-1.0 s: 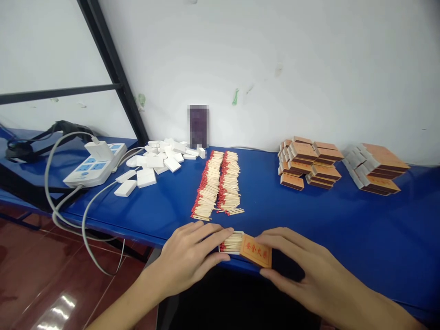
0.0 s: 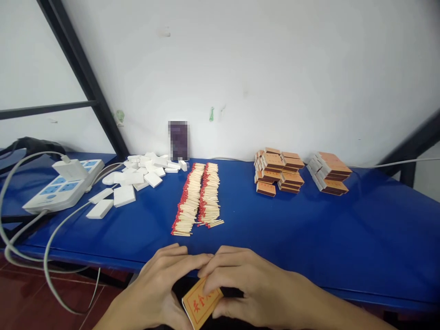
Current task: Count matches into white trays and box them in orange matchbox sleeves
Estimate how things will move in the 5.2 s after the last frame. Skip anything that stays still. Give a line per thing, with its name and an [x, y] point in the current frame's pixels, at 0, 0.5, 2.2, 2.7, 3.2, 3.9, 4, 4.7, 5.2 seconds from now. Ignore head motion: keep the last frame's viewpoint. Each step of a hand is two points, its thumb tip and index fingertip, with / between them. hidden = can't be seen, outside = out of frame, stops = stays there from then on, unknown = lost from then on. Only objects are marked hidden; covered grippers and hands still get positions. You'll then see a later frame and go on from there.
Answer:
orange matchbox sleeve: [203, 300] [197, 309] hidden hidden hidden hidden hidden hidden hidden
orange matchbox sleeve: [291, 178] [291, 178] [291, 178] [293, 180] [287, 218] stops
white matchbox tray: [124, 194] [124, 194] [124, 194] [124, 194] [124, 194] [128, 213] [129, 219] [211, 270] [213, 264]
left hand: outside/[206, 256] outside/[214, 265] unknown
right hand: [213, 317]/[204, 304] [214, 311]/[200, 306] [311, 186]/[307, 173] [305, 188]/[301, 183] [306, 227]/[299, 218] [227, 222]/[226, 225] [226, 222]/[225, 225] [227, 231]/[225, 235] [224, 223]/[226, 230]

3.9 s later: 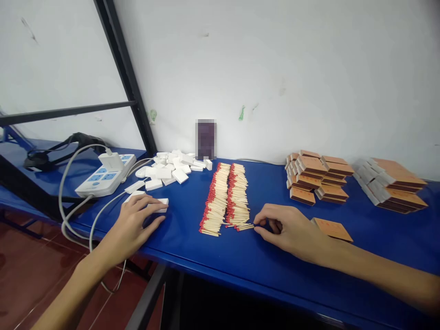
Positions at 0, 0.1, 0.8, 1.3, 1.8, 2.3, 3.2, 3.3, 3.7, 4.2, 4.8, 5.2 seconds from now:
white matchbox tray: [159, 204] [160, 211] [249, 275] [247, 269] [247, 265] [247, 266] [235, 267] [229, 260] [234, 272] [228, 263] [232, 274] [235, 274]
left hand: [165, 217]/[169, 208] [165, 220]/[171, 207] [235, 287]/[243, 278] [237, 282]/[246, 255] [238, 278]/[237, 249] [238, 277]/[238, 253] [228, 279]/[227, 258] [225, 272]/[223, 253] [227, 284]/[227, 262] [222, 277]/[223, 256] [228, 286]/[229, 264] [229, 286]/[229, 264]
right hand: [259, 226]/[257, 229] [257, 226]/[255, 229] [258, 235]/[257, 240] [255, 227]/[257, 234] [248, 227]/[248, 232] [248, 229]/[246, 231] [250, 230]/[245, 231] [251, 230]/[245, 231] [252, 230]/[244, 232] [251, 230]/[243, 231] [251, 232]/[243, 236] [250, 231]/[247, 237]

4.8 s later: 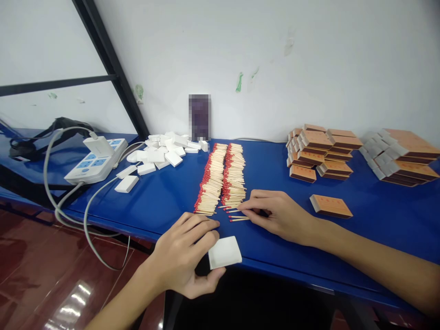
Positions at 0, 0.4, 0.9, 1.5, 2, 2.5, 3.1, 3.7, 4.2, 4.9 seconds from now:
white matchbox tray: [225, 252] [227, 252] [237, 252] [239, 253] [250, 250] [248, 248] [245, 251] [246, 245] [246, 248] [244, 239]
left hand: [221, 263]/[222, 243] [222, 263]/[222, 242] [228, 263]/[229, 241] [233, 266]/[230, 240] [245, 263]/[238, 236] [245, 262]/[236, 236] [241, 263]/[233, 237] [244, 260]/[233, 232] [244, 263]/[232, 234] [242, 252]/[233, 225]
right hand: [246, 211]/[238, 215] [245, 210]/[241, 216] [246, 211]/[239, 215] [245, 210]/[236, 213] [246, 209]/[233, 207] [246, 208]/[236, 209] [246, 211]/[236, 212] [249, 209]/[241, 215] [248, 214]/[243, 221] [247, 210]/[240, 214]

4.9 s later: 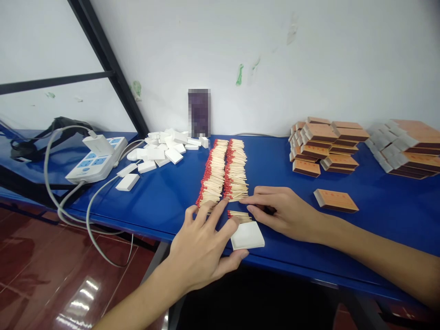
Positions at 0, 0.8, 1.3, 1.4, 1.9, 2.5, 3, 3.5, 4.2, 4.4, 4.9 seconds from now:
white matchbox tray: [247, 236] [249, 235] [248, 240] [248, 240] [246, 258] [242, 247] [242, 246] [242, 246] [239, 243] stops
bunch of red-tipped matches: [239, 216] [239, 216] [241, 216] [241, 216] [239, 217] [240, 217] [245, 218] [248, 216] [240, 240] [239, 243] [237, 245]
left hand: [245, 249]/[235, 222] [246, 248]/[236, 222] [245, 254]/[235, 226] [245, 253]/[235, 226] [242, 270]/[235, 243] [237, 260]/[229, 242] [238, 259]/[230, 239] stops
right hand: [250, 206]/[242, 211] [250, 205]/[244, 213] [250, 211]/[242, 216] [250, 210]/[241, 213] [246, 217]/[240, 216] [246, 221]/[251, 218] [251, 226]/[255, 222] [258, 224]/[263, 224] [249, 248]/[259, 254] [238, 248]/[250, 260] [241, 243]/[251, 254]

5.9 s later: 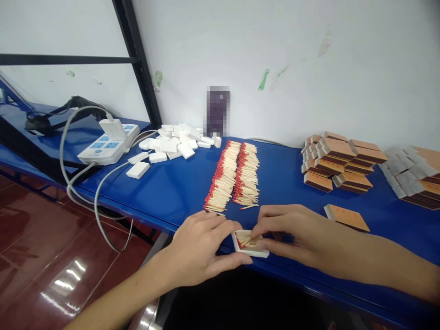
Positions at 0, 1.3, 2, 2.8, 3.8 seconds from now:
left hand: [253, 259]/[241, 234] [246, 250]/[243, 226] [247, 255]/[245, 231] [245, 255]/[244, 232] [243, 251]/[243, 230]
right hand: [256, 244]/[253, 249] [258, 241]/[250, 239] [258, 208]/[260, 214] [255, 213]/[255, 217] [253, 209]/[248, 211]

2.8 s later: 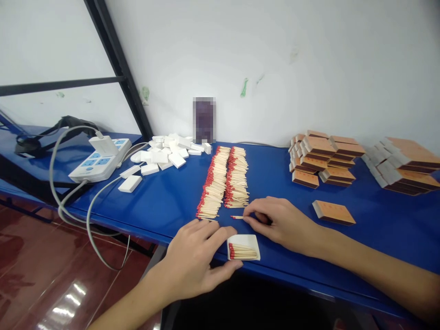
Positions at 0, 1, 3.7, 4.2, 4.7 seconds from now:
right hand: [246, 217]/[247, 221] [244, 214]/[240, 215] [249, 209]/[244, 215] stops

